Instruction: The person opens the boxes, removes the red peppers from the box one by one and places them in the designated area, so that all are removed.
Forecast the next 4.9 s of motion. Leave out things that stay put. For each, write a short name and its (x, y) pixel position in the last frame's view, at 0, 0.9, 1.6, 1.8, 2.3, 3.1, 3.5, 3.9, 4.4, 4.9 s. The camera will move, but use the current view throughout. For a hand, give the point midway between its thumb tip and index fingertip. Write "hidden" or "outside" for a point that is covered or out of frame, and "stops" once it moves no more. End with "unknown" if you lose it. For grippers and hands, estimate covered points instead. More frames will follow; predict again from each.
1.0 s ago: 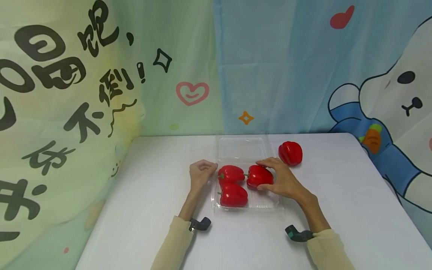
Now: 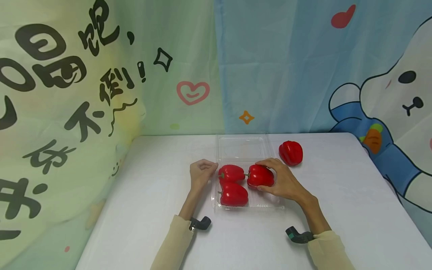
red bell pepper: (261, 176) (261, 175) (262, 174) (262, 174) (261, 174) (262, 173) (263, 171) (265, 170) (272, 168) (281, 166)

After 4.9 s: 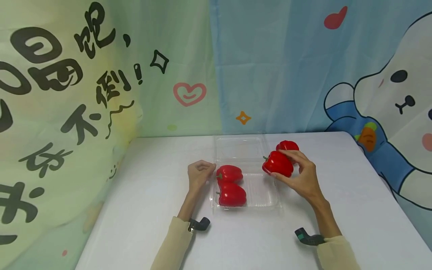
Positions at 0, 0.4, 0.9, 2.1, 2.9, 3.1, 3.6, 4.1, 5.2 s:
red bell pepper: (278, 165) (285, 164) (304, 163) (317, 163) (316, 158) (316, 157) (314, 153) stops
right hand: (280, 161) (288, 160) (306, 159) (321, 156) (321, 152) (322, 151) (321, 147) stops

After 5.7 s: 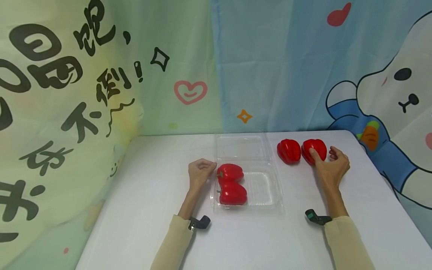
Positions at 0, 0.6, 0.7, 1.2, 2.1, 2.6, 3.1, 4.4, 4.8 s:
right hand: (326, 147) (324, 142) (321, 142) (289, 153) (257, 173) (248, 181) (242, 185) (239, 190) (239, 190)

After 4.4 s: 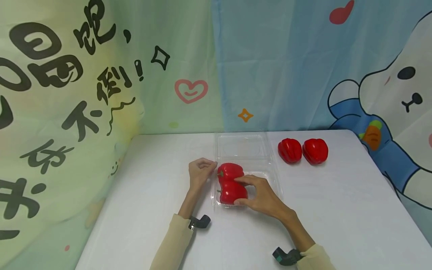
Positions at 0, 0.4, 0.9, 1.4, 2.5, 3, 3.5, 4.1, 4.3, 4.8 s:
red bell pepper: (234, 193) (233, 193) (234, 193) (235, 193) (239, 188) (245, 182) (251, 176) (269, 168) (275, 166) (286, 167)
right hand: (239, 190) (239, 190) (239, 190) (240, 189) (245, 185) (251, 179) (259, 174) (277, 166) (283, 165) (294, 164)

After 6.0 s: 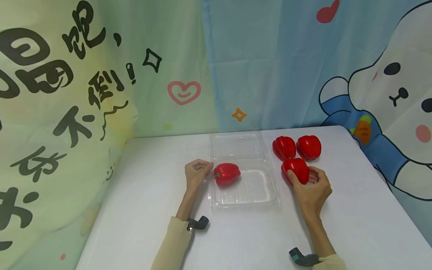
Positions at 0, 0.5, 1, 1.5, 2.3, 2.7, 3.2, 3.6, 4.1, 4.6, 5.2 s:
right hand: (303, 167) (303, 169) (303, 170) (303, 170) (305, 169) (308, 164) (291, 162) (274, 163) (253, 165) (243, 166) (235, 168)

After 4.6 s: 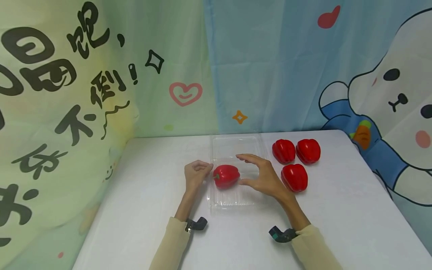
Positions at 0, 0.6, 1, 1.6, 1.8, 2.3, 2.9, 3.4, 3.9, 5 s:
red bell pepper: (226, 176) (226, 176) (226, 176) (226, 176) (226, 176) (227, 177) (228, 180) (230, 179) (233, 178) (237, 177)
right hand: (243, 168) (234, 170) (231, 171) (230, 172) (230, 172) (230, 173) (231, 178) (234, 178) (235, 177) (240, 174)

